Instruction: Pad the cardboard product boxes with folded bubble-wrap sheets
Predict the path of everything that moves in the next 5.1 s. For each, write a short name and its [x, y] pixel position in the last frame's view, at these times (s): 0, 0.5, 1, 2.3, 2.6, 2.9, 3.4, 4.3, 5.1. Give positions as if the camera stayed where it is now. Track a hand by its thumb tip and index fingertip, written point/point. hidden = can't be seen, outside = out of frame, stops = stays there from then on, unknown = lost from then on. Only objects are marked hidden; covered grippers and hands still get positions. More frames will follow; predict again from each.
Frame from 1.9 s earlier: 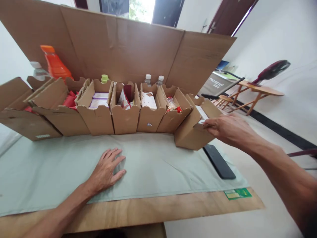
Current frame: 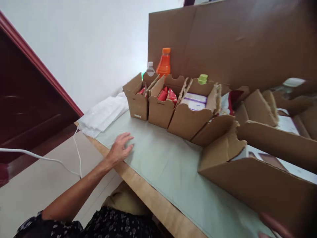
bubble-wrap sheet: hidden [101, 116] [115, 131] [200, 202] [195, 196] [193, 203] [175, 184] [176, 180] [174, 174]
left hand: [131, 144]/[134, 138] [98, 125]/[100, 124] [123, 138]/[125, 140] [178, 190]/[186, 191] [164, 169]/[162, 162] [162, 169]/[162, 170] [164, 172]/[175, 168] [160, 188]/[167, 181] [163, 183]/[167, 179]

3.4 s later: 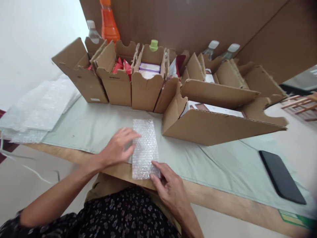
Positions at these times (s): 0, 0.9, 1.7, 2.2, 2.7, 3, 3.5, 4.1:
bubble-wrap sheet: [145, 149] [146, 146] [143, 143] [144, 144] [143, 144] [146, 146] [146, 161] [286, 128]
left hand: [134, 144]/[143, 137] [134, 159]/[138, 151] [135, 154]/[138, 149] [136, 154]/[138, 147] [135, 141]/[135, 136] [141, 159]/[143, 150] [148, 163]/[149, 156] [157, 147]/[159, 141]
right hand: [154, 173]/[150, 162] [165, 171]/[163, 161] [156, 154]/[151, 148] [152, 155]/[147, 154] [152, 153]/[147, 147] [155, 153]/[150, 148] [157, 168]/[157, 159] [301, 131]/[298, 127]

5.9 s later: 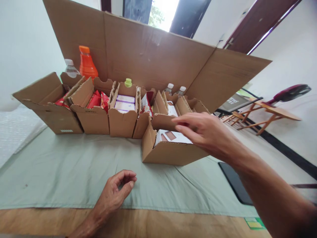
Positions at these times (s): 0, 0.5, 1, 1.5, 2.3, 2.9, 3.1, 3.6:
cardboard box holding a white carton: [172, 141] [179, 144] [144, 164] [181, 172] [167, 160] [187, 182] [175, 164] [173, 168]
bubble-wrap sheet: hidden [154, 137] [105, 170] [142, 170] [130, 162] [141, 181] [146, 177] [151, 186]
left hand: [137, 181]/[136, 178] [157, 165]/[146, 138] [118, 201]/[110, 175] [144, 204]/[136, 166] [131, 192]/[127, 170] [141, 221]/[134, 181] [145, 224]/[135, 182] [143, 224]/[135, 185]

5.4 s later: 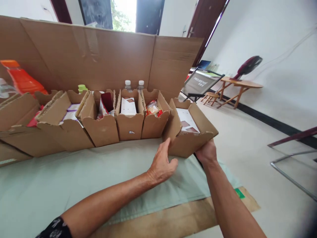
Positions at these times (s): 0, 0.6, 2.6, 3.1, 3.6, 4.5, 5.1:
cardboard box holding a white carton: [189, 129] [183, 120] [179, 114] stops
bubble-wrap sheet: hidden hidden hidden hidden [60, 205] [120, 190] [127, 197]
left hand: [173, 160]/[168, 138] [147, 188]/[156, 177] unknown
right hand: [210, 132]/[192, 127] [179, 136]/[180, 129] unknown

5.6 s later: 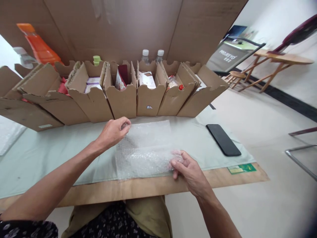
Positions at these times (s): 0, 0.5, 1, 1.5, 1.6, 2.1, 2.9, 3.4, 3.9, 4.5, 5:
bubble-wrap sheet: [147, 151] [148, 156] [145, 157] [146, 157] [145, 156] [151, 164] [156, 157] [154, 151] [154, 152] [154, 152] [151, 155]
left hand: [129, 126]/[130, 126] [127, 191]/[139, 165] [120, 155]/[122, 143] [116, 155]/[110, 156] [117, 156]/[112, 158] [126, 140]/[126, 141] [142, 179]/[153, 173] [144, 164]/[149, 152] [143, 170]/[149, 168] [146, 162]/[150, 155] [145, 152]/[146, 147]
right hand: [171, 157]/[171, 153] [178, 175]/[173, 164] [185, 164]/[181, 145] [172, 152]/[174, 148] [167, 150]/[169, 147] [171, 177]/[176, 159] [175, 186]/[169, 172] [161, 175]/[154, 168] [162, 170]/[153, 166] [164, 166]/[157, 162] [160, 164]/[155, 156]

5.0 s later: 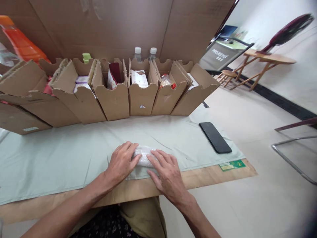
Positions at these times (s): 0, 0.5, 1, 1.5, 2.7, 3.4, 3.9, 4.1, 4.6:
bubble-wrap sheet: [144, 157] [145, 168] [139, 169] [139, 168] [154, 170] [183, 69] hidden hidden hidden
left hand: [137, 154]/[139, 148] [143, 167]/[146, 159] [144, 168]/[141, 162] [142, 173]/[140, 173] [145, 180]/[160, 167] [142, 152]/[143, 150] [142, 151]/[145, 150] stops
right hand: [152, 166]/[147, 158] [151, 170]/[143, 168] [151, 175]/[150, 165] [144, 176]/[142, 165] [163, 171]/[158, 166] [195, 63]/[194, 64] [162, 95]/[163, 92] [162, 96]/[161, 94] [172, 88]/[165, 91]

